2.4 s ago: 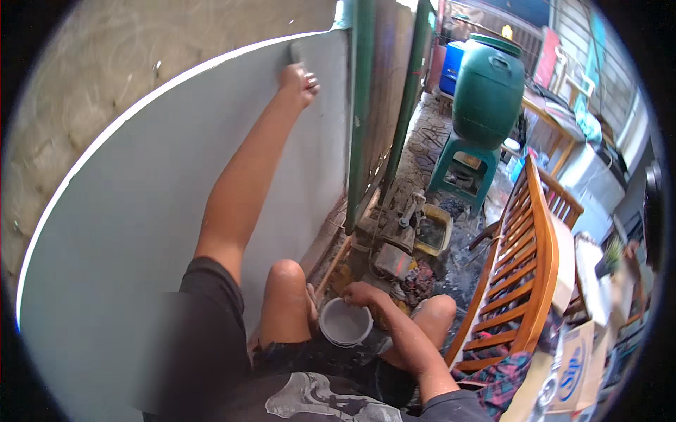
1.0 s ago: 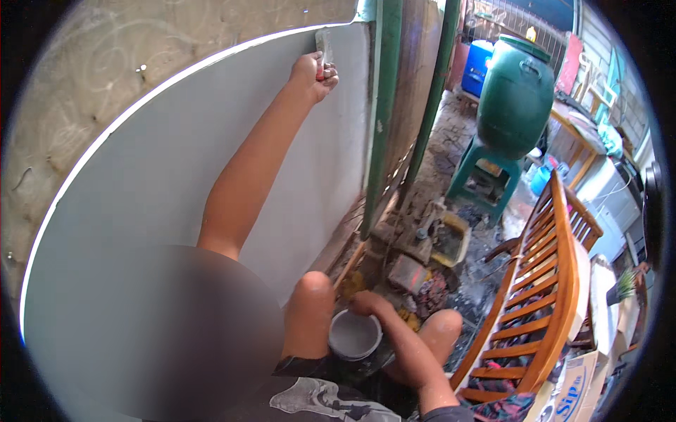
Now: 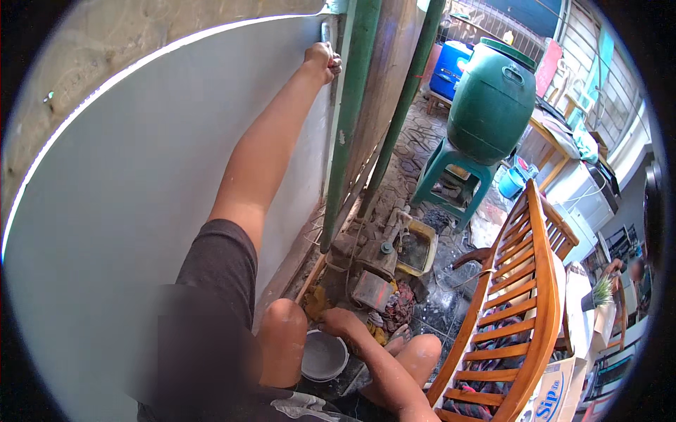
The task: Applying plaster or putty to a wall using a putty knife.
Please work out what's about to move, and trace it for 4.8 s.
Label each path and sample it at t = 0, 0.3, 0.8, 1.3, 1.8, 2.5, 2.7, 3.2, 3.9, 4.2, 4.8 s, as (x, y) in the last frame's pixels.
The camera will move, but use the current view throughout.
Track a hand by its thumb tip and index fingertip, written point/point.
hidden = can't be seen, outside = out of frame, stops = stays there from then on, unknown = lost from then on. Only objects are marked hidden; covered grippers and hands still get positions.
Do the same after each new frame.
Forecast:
paint brush coated in grey plaster: (326, 39) (276, 85) (271, 111) (321, 80) (242, 173) (319, 190) (296, 213) (342, 291) (329, 353) hidden hidden
left hand: (329, 45)/(328, 49) (264, 91)/(267, 105) (260, 122)/(270, 133) (318, 86)/(315, 98) (224, 183)/(237, 197) (314, 190)/(312, 196) (289, 219)/(291, 233) (332, 312)/(324, 318) (368, 282)/(362, 277) (372, 280)/(368, 268) (366, 294)/(374, 269)
right hand: (325, 325)/(326, 322) (320, 327)/(321, 324) (318, 336)/(318, 333) (326, 329)/(325, 323) (316, 338)/(316, 332) (328, 333)/(329, 329) (324, 334)/(327, 327) (319, 315)/(335, 298) (330, 359)/(331, 353) (327, 352)/(323, 347) (319, 355)/(326, 352)

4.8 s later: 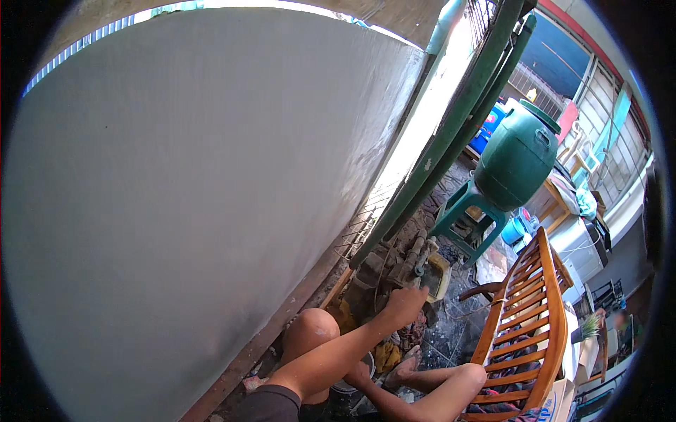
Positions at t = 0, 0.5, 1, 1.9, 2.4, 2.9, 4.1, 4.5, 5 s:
left hand: (414, 306)/(423, 285) (413, 311)/(420, 299) (422, 317)/(424, 306) (425, 308)/(430, 300) (418, 315)/(424, 306) (422, 318)/(424, 308) (412, 324)/(414, 321) (397, 332)/(404, 327) (398, 335)/(400, 330)
right hand: (338, 367)/(344, 365) (334, 367)/(338, 358) (338, 368)/(343, 360) (349, 361)/(352, 350) (363, 355)/(367, 352) (360, 357)/(365, 351) (365, 354)/(369, 345) (363, 356)/(369, 347) (336, 363)/(333, 350)

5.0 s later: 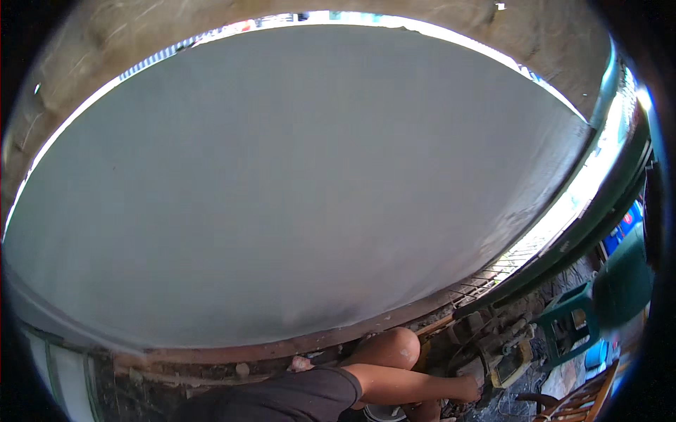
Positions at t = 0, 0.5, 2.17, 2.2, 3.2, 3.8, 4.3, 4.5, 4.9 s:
right hand: (387, 392)/(395, 380) (400, 410)/(413, 398) (407, 409)/(417, 395) (411, 407)/(421, 393) (411, 409)/(422, 399) (422, 403)/(432, 396) (421, 406)/(433, 395) (420, 404)/(432, 394) (424, 401)/(437, 390)

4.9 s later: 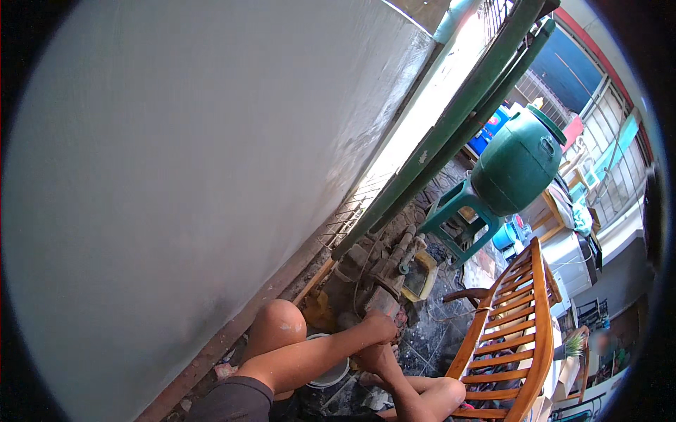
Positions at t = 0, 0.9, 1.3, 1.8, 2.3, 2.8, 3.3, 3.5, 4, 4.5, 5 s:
paint brush coated in grey plaster: hidden hidden hidden hidden hidden (351, 346) (348, 358) (350, 364) (337, 360) (339, 363) (351, 369)
left hand: (378, 340)/(381, 336) (380, 339)/(382, 337) (381, 339)/(382, 336) (377, 339)/(379, 334) (378, 337)/(380, 332) (374, 307)/(374, 303) (361, 300)/(359, 297) (363, 300)/(361, 296) (356, 289)/(350, 285) (354, 294)/(348, 290) (358, 295)/(354, 290)
right hand: (348, 353)/(352, 337) (353, 350)/(357, 338) (359, 351)/(365, 340) (360, 351)/(370, 341) (363, 347)/(372, 339) (372, 349)/(377, 345) (383, 353)/(382, 355) (382, 365)/(376, 367) (372, 379)/(364, 377) (382, 383)/(378, 373) (381, 386)/(381, 374)

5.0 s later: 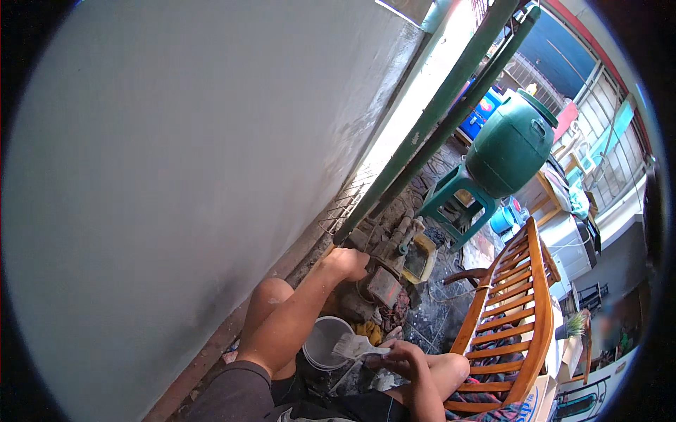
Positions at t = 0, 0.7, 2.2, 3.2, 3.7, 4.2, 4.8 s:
paint brush coated in grey plaster: (358, 347) (364, 325) (358, 182) (338, 184) (349, 167) (356, 150) (343, 169)
left hand: (362, 273)/(358, 268) (376, 274)/(377, 266) (416, 294)/(420, 277) (411, 277)/(411, 261) (414, 288)/(416, 275) (411, 281)/(412, 267) (414, 313)/(420, 295)
right hand: (388, 363)/(388, 351) (384, 344)/(382, 345) (368, 208)/(372, 200) (357, 209)/(359, 192) (360, 188)/(365, 175) (355, 177)/(365, 165) (360, 205)/(365, 183)

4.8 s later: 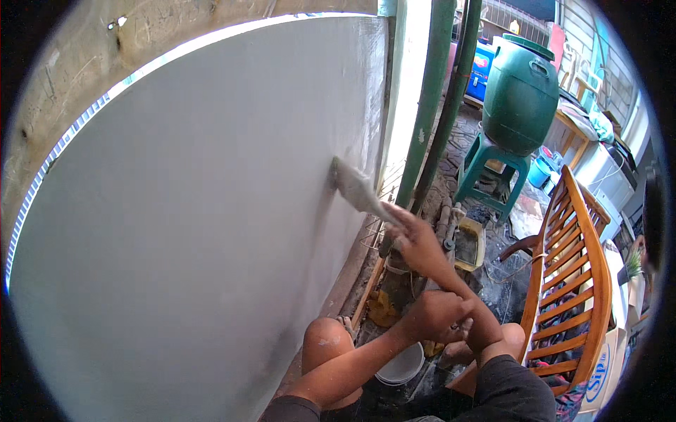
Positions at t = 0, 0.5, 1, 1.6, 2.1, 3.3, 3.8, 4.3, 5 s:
paint brush coated in grey plaster: (360, 193) (380, 152) (389, 139) (392, 147) (390, 139) (378, 186) (384, 172) (380, 174) (373, 204)
left hand: (467, 322)/(470, 304) (467, 310)/(466, 293) (459, 298)/(455, 286) (463, 296)/(457, 284) (458, 291)/(456, 276) (466, 289)/(459, 268) (466, 293)/(461, 266) (462, 292)/(457, 268) (466, 285)/(460, 261)
right hand: (388, 225)/(387, 201) (383, 171)/(389, 159) (384, 154)/(390, 149) (395, 159)/(393, 157) (395, 156)/(396, 150) (384, 201)/(386, 194) (388, 193)/(389, 186) (385, 194)/(386, 187) (374, 217)/(377, 210)

